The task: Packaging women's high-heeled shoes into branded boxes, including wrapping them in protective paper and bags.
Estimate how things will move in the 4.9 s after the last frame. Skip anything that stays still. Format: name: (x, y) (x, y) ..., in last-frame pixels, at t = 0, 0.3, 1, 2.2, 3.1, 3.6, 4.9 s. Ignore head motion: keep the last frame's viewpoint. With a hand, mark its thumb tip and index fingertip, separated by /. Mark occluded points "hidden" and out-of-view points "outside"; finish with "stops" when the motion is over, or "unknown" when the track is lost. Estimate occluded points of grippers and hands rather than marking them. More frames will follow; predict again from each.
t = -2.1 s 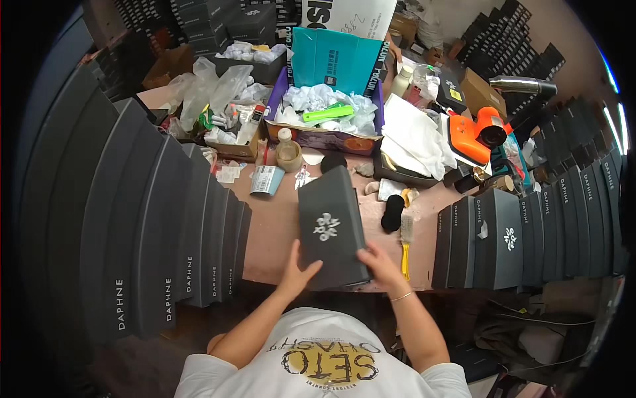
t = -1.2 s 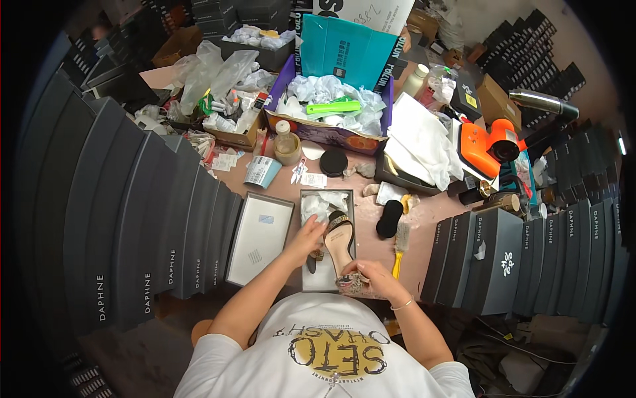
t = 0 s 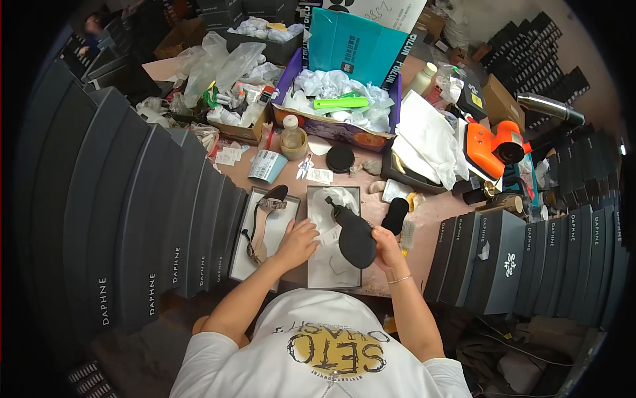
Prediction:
high-heeled sandal: (262, 225) (262, 225) (262, 225) (262, 225) (262, 225) (262, 225) (311, 268)
high-heeled sandal: (353, 234) (363, 275) (328, 234) (321, 249) (331, 259) (332, 254) (334, 244)
black polishing sponge: (395, 216) (395, 216) (395, 216) (346, 148) (341, 207) (352, 200) (309, 224)
left hand: (316, 245)/(318, 230) (332, 260)/(349, 228) (327, 259)/(327, 248) (334, 256)/(334, 258) (347, 273)/(345, 270) (344, 271)/(341, 272) (321, 266)/(324, 295)
right hand: (373, 232)/(362, 231) (382, 266)/(380, 269) (357, 245)/(353, 227) (349, 162)/(351, 145) (334, 220)/(341, 218) (350, 200)/(356, 201) (307, 238)/(315, 234)

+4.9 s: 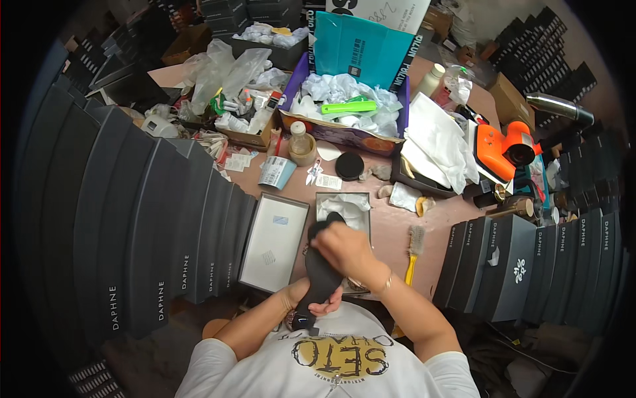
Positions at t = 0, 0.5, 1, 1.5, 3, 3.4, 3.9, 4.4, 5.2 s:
high-heeled sandal: (319, 276) (320, 273) (319, 268) (320, 286) (293, 243) (287, 246) (281, 255) (310, 266) (308, 266)
black polishing sponge: (318, 232) (373, 224) (392, 237) stops
small clear bottle with white cap: (300, 139) (300, 139) (300, 139) (300, 139) (299, 141) (340, 137) (306, 139) (301, 141) (301, 141)
small yellowish cleaning pad: (385, 190) (385, 190) (385, 190) (386, 185) (300, 129) (366, 154) (307, 123) (311, 250) (315, 276)
left hand: (330, 274)/(332, 302) (329, 282)/(342, 304) (305, 261)/(328, 266) (302, 289)/(329, 278) (311, 254)/(315, 258) (298, 249)/(310, 258) (296, 267)/(302, 270) (325, 290)/(326, 285) (322, 289)/(325, 276)
right hand: (316, 246)/(324, 242) (375, 218)/(380, 215) (415, 234)/(411, 238) (379, 196)/(379, 192) (301, 142)/(295, 126) (368, 139)/(374, 136) (305, 133)/(305, 123) (314, 260)/(315, 252) (317, 286)/(317, 283)

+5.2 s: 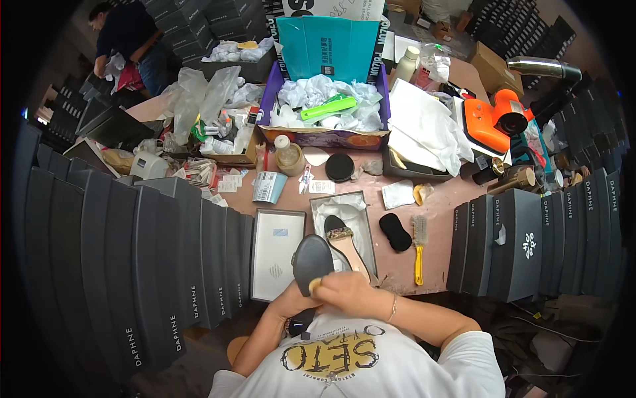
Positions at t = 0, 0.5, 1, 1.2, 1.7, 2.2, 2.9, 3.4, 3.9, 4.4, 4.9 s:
high-heeled sandal: (310, 275) (300, 266) (261, 252) stops
high-heeled sandal: (345, 247) (345, 247) (348, 251) (345, 268) (329, 257) (335, 270) (324, 254) (314, 239) (311, 235) (318, 238) (285, 237)
black polishing sponge: (395, 232) (395, 232) (395, 232) (395, 232) (395, 232) (395, 232) (395, 232) (349, 157) (367, 180) (390, 210) (390, 222)
small yellowish cleaning pad: (316, 286) (330, 232) (354, 234) (364, 235) (390, 237) (346, 214) (407, 210) hidden hidden hidden hidden
left hand: (327, 295)/(329, 282) (314, 283)/(314, 277) (319, 265)/(321, 271) (322, 255)/(348, 266) (339, 276)/(343, 270) (343, 288)/(342, 284) (328, 263)/(333, 271) (328, 257)/(329, 258) (328, 254)/(328, 255) (327, 263)/(322, 259) (312, 252)/(306, 231)
right hand: (321, 293)/(321, 291) (329, 251)/(332, 244) (367, 279)/(370, 280) (378, 274)/(375, 282) (390, 245)/(391, 244) (337, 248)/(340, 246) (405, 217)/(409, 208) (353, 174)/(351, 158) (315, 234)/(317, 227) (391, 208)/(393, 205) (351, 245)/(351, 238)

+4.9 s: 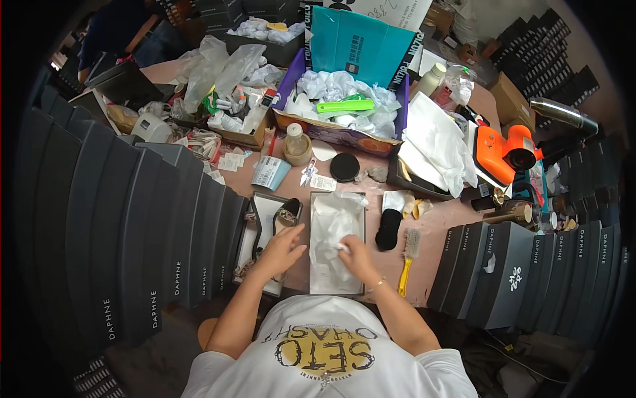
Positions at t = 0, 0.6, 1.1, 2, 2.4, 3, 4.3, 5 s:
white translucent shoe bag: hidden (376, 221) (304, 217) (269, 214) stops
white translucent shoe bag: hidden (367, 262) (387, 253) (332, 225) (320, 230) (321, 230) (435, 226) (435, 226)
white wrapping sheet: hidden (337, 277) (337, 277) (337, 277) (337, 277) (337, 277) (327, 243) (346, 247)
crumpled white paper wad: hidden hidden (388, 221) hidden hidden hidden (347, 207) (347, 207)
left hand: (305, 249)/(303, 226) (369, 239)/(374, 226) (295, 208)/(299, 203) (314, 216)/(315, 202) (297, 203)/(315, 198) (286, 211)/(291, 188) (314, 249)/(305, 249) (354, 279)/(347, 277)
right hand: (344, 248)/(345, 241) (375, 255)/(369, 248) (377, 235)/(381, 221) (356, 255)/(366, 206) (338, 254)/(337, 224) (355, 240)/(344, 224) (343, 271)/(339, 253) (339, 208)/(341, 205)

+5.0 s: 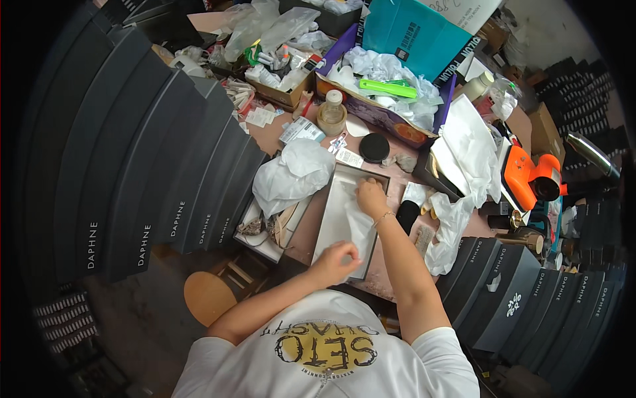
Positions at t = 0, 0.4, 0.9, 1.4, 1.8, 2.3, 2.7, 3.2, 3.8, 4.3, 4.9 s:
white wrapping sheet: (356, 229) (364, 248) (385, 255) (370, 213) (275, 197) (281, 211) (354, 216) (375, 223) (374, 221) (369, 226) (346, 226)
white paper tag: hidden hidden (413, 215) (458, 243) (347, 208) (344, 206) (421, 213) (348, 200) stops
left hand: (359, 262)/(352, 259) (389, 282)/(382, 277) (372, 292)/(378, 284) (331, 223)/(331, 212) (248, 210)/(253, 208) (298, 289)/(301, 283) (341, 244)/(349, 226) (340, 247)/(351, 235) (339, 225)/(336, 199) (335, 215)/(332, 193) (292, 212)/(291, 198)
right hand: (359, 188)/(361, 185) (364, 196)/(362, 194) (403, 225)/(401, 221) (448, 247)/(449, 238) (343, 225)/(351, 221) (340, 217)/(348, 210) (409, 228)/(420, 221) (417, 223)/(422, 217) (360, 237)/(365, 225) (390, 233)/(400, 215) (375, 204)/(376, 194)

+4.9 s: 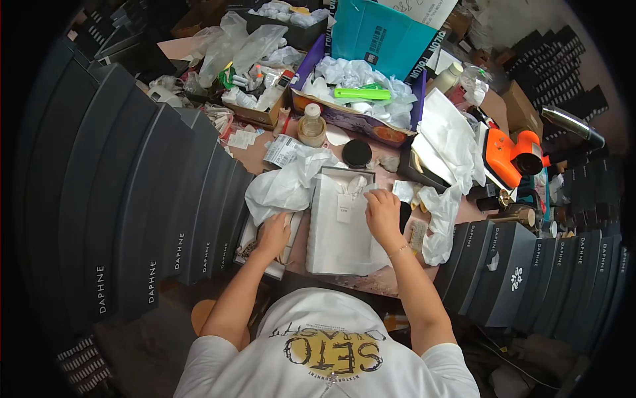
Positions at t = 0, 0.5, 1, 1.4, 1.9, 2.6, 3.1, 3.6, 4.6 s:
high-heeled sandal: (273, 239) (272, 238) (278, 256) (297, 235) (301, 225) (303, 222) (334, 207) (343, 218) (343, 218)
white wrapping sheet: (343, 229) (343, 229) (343, 229) (343, 229) (343, 229) (343, 229) (343, 229) (343, 229) (375, 239)
crumpled white paper wad: (357, 185) (352, 179) (324, 230) (355, 246) (368, 266) (323, 252) (326, 243) (346, 238) hidden
left hand: (288, 227)/(285, 214) (277, 234)/(275, 228) (289, 256)/(303, 235) (304, 264)/(300, 227) (303, 225)/(313, 221) (302, 226)/(316, 228) (325, 213)/(335, 217) (262, 236)/(275, 243) (261, 257)/(264, 258)
right hand: (367, 208)/(366, 198) (355, 195)/(355, 183) (327, 217)/(317, 219) (354, 232)/(344, 229) (365, 259)/(367, 240) (318, 276)/(318, 251) (317, 259)/(332, 251) (370, 286)/(371, 283) (348, 263)/(341, 255)

